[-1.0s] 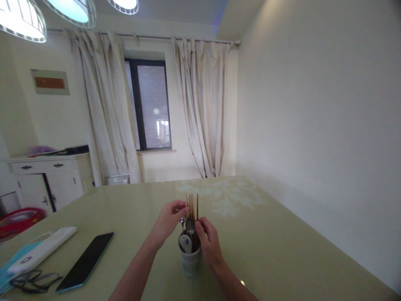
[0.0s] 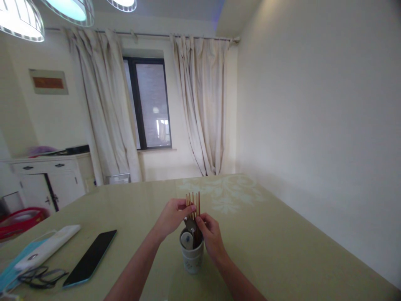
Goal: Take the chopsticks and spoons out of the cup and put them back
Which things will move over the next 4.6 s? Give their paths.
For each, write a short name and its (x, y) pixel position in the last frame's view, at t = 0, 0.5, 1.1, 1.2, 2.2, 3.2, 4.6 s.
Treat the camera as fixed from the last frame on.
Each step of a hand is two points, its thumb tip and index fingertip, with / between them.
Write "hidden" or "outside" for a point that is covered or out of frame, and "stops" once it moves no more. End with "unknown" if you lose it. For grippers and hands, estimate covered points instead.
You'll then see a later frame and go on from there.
bunch of wooden chopsticks: (190, 204) (185, 203) (162, 217) (162, 228) (170, 213) stops
small bunch of wooden chopsticks: (199, 207) (199, 207) (197, 213) (198, 212) (183, 177) (167, 199) hidden
left hand: (197, 206)/(196, 214) (194, 196)/(193, 199) (155, 190)/(156, 192) (164, 196)/(162, 200) (178, 204)/(176, 203) (166, 210)/(167, 215) (171, 237)/(174, 227)
right hand: (197, 217)/(194, 225) (193, 220)/(192, 224) (194, 218)/(194, 223) (194, 217)/(194, 223) (191, 183)/(192, 187) (189, 198)/(191, 189) (194, 214)/(190, 213)

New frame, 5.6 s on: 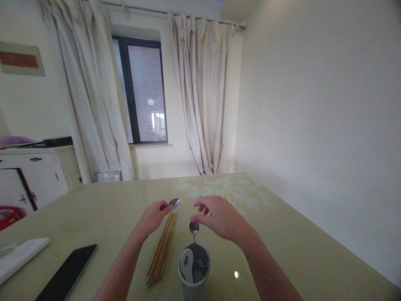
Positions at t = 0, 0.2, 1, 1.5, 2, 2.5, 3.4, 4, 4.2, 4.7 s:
white ceramic spoon: (187, 262) (187, 262) (187, 262) (187, 262) (187, 262) (191, 256) (188, 199) (160, 223) stops
metal spoon: (172, 204) (162, 215) (164, 221) (166, 222) stops
metal spoon: (194, 227) (194, 227) (205, 204) (200, 193) (154, 212) (161, 220) (165, 220) stops
left hand: (175, 205)/(168, 214) (161, 218)/(157, 220) (163, 222)/(161, 222) (198, 198)/(201, 205) (148, 220)/(149, 225) (165, 226)/(158, 226) (188, 197)/(188, 206) (156, 223)/(153, 225) (156, 221)/(154, 226) (155, 222)/(152, 223)
right hand: (191, 217)/(193, 208) (191, 232)/(193, 231) (204, 194)/(206, 202) (201, 185)/(200, 188) (185, 257)/(183, 243) (195, 241)/(190, 246) (194, 197)/(194, 190) (191, 253)/(190, 243) (193, 251)/(190, 243) (194, 249)/(191, 242)

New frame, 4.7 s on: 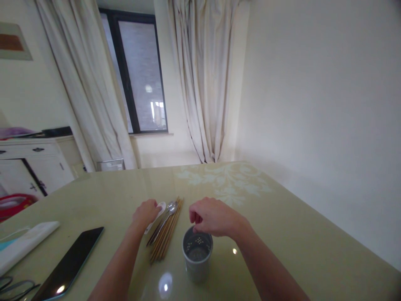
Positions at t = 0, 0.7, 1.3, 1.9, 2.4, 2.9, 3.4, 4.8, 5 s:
gray utensil cup: (198, 255) (198, 255) (196, 259) (200, 237) (201, 232) stops
white ceramic spoon: (161, 207) (155, 214) stops
left hand: (159, 207)/(155, 209) (168, 209)/(168, 202) (175, 218)/(177, 211) (172, 228)/(179, 217) (172, 231)/(181, 219) (171, 233)/(178, 223) (171, 230)/(173, 231) (173, 229)/(176, 224) (163, 235)/(165, 226)
right hand: (196, 232)/(193, 226) (200, 227)/(195, 227) (187, 230)/(190, 206) (191, 246)/(206, 205) (192, 244)/(202, 211) (191, 243)/(198, 213) (191, 246)/(205, 208) (193, 246)/(207, 209) (195, 242)/(208, 207)

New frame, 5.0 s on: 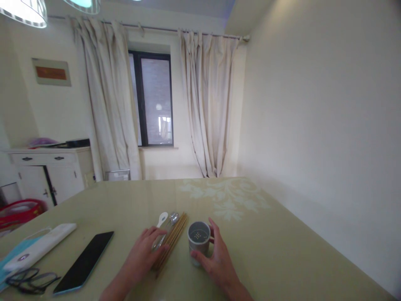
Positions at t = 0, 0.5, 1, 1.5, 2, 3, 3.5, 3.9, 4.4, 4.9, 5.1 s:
wooden chopstick: hidden hidden hidden hidden hidden (204, 203) (198, 219) (194, 219) stops
wooden chopstick: hidden hidden hidden hidden hidden hidden (184, 217) (194, 193) (204, 202) (197, 220) (196, 220)
left hand: (165, 243)/(167, 235) (163, 287)/(171, 246) (168, 282)/(177, 249) (175, 256)/(176, 241) (175, 243)/(175, 243) (180, 223)/(180, 224) (185, 231)/(179, 231) (192, 196)/(189, 200) (176, 223)/(177, 225) (178, 232)/(178, 233) (178, 220)/(175, 223)
right hand: (194, 250)/(208, 218) (195, 246)/(209, 218) (193, 249)/(207, 218) (191, 255)/(204, 220) (190, 254)/(206, 218) (196, 201)/(203, 202) (191, 204)/(193, 210) (196, 184)/(194, 188) (203, 189)/(205, 194) (196, 203)/(196, 214) (201, 194)/(201, 204)

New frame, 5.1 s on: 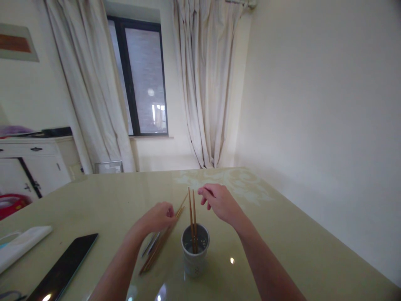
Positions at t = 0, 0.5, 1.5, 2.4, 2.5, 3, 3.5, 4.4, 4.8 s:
wooden chopstick: (174, 215) (205, 191) (197, 218) hidden hidden hidden hidden hidden hidden
dark wooden chopstick: hidden hidden hidden (168, 219) (175, 212) (206, 199) (203, 214) hidden hidden
wooden chopstick: hidden hidden hidden hidden hidden hidden (175, 220) (199, 198) (205, 213)
wooden chopstick: hidden hidden hidden hidden hidden hidden hidden (159, 239) (176, 219)
left hand: (174, 217)/(171, 221) (186, 198)/(183, 205) (172, 227)/(173, 224) (172, 205)/(170, 209) (179, 203)/(177, 206) (171, 215)/(171, 217) (167, 230)/(169, 228) (190, 197)/(188, 206) (168, 225)/(170, 224)
right hand: (199, 190)/(199, 201) (206, 177)/(206, 184) (198, 202)/(199, 213) (199, 185)/(200, 199) (196, 183)/(194, 194) (208, 178)/(207, 185) (204, 191)/(204, 204) (205, 177)/(204, 186) (203, 197)/(206, 207)

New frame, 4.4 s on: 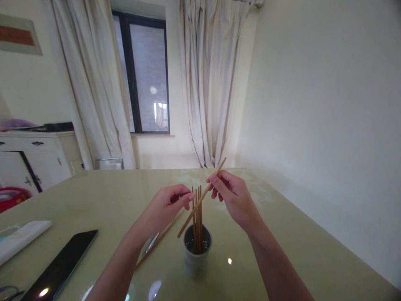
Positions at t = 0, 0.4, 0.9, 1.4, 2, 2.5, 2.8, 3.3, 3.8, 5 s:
metal spoon: hidden hidden hidden hidden (171, 213) (171, 215) (172, 208) (200, 184) (208, 182) (208, 224)
wooden chopstick: (202, 197) (207, 212) hidden hidden hidden hidden hidden hidden hidden hidden
wooden chopstick: (160, 237) (176, 218) (166, 235) (196, 201) (208, 216) (206, 215) hidden hidden hidden hidden
left hand: (193, 196)/(190, 205) (169, 223)/(170, 222) (170, 223)/(170, 224) (196, 196)/(194, 205) (163, 224)/(167, 220) (166, 221)/(168, 218) (169, 211)/(169, 215) (198, 193)/(194, 197) (200, 192)/(196, 196) (176, 205)/(176, 209)
right hand: (210, 176)/(208, 185) (206, 197)/(208, 206) (208, 193)/(210, 207) (205, 180)/(203, 184) (205, 198)/(209, 210) (205, 194)/(209, 206) (203, 196)/(210, 208) (202, 183)/(202, 183) (210, 183)/(206, 175) (203, 202)/(206, 207)

